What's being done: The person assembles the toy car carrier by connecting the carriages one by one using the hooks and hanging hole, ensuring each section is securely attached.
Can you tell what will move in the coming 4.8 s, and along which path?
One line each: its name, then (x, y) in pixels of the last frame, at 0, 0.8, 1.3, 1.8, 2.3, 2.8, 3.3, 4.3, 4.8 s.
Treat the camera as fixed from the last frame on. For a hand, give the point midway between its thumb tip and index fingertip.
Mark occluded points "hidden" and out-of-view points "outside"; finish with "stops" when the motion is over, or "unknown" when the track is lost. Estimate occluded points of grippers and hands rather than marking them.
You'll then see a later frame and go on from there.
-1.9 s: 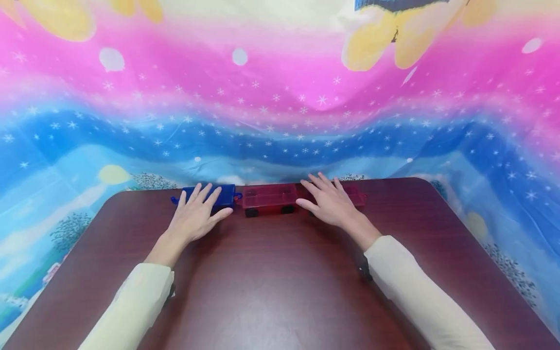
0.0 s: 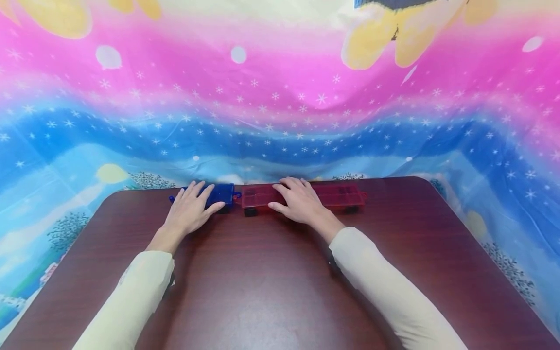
right hand: (273, 195) (268, 193) (266, 194) stops

